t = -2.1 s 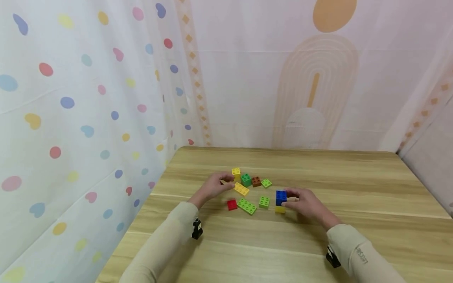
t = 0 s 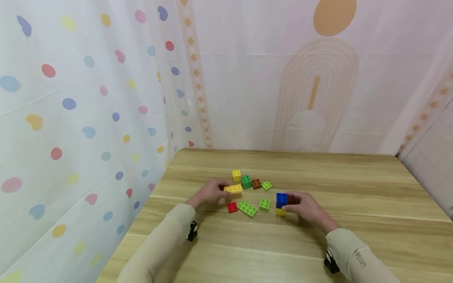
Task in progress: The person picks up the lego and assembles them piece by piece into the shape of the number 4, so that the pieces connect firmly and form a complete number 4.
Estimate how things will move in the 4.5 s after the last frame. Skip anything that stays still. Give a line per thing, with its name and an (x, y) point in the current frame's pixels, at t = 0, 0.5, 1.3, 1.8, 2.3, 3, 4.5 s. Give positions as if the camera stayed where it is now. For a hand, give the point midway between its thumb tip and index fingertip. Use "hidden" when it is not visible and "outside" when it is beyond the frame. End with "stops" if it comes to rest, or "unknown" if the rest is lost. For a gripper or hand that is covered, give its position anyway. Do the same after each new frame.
long yellow plate: (234, 189) (245, 185) (265, 185) (273, 189) (277, 193) stops
left hand: (222, 191) (232, 186) (252, 186) (259, 190) (263, 194) stops

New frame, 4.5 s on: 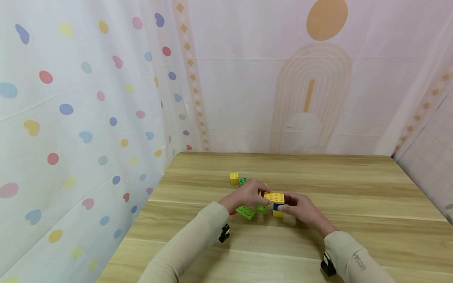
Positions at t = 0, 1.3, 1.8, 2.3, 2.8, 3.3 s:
long lime green plate: (246, 212) (246, 212) (246, 212) (246, 211) (246, 204) (246, 190)
left hand: (261, 198) (236, 203) (234, 206) (234, 209) (233, 203) (233, 192)

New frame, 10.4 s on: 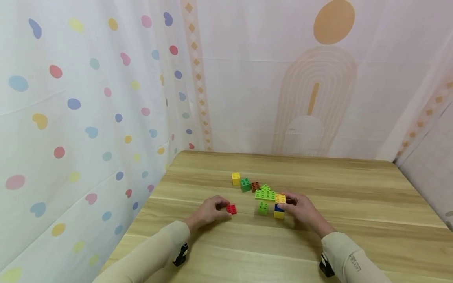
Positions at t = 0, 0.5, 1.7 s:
small red plate: (231, 209) (231, 208) (249, 196)
left hand: (221, 209) (221, 208) (239, 197)

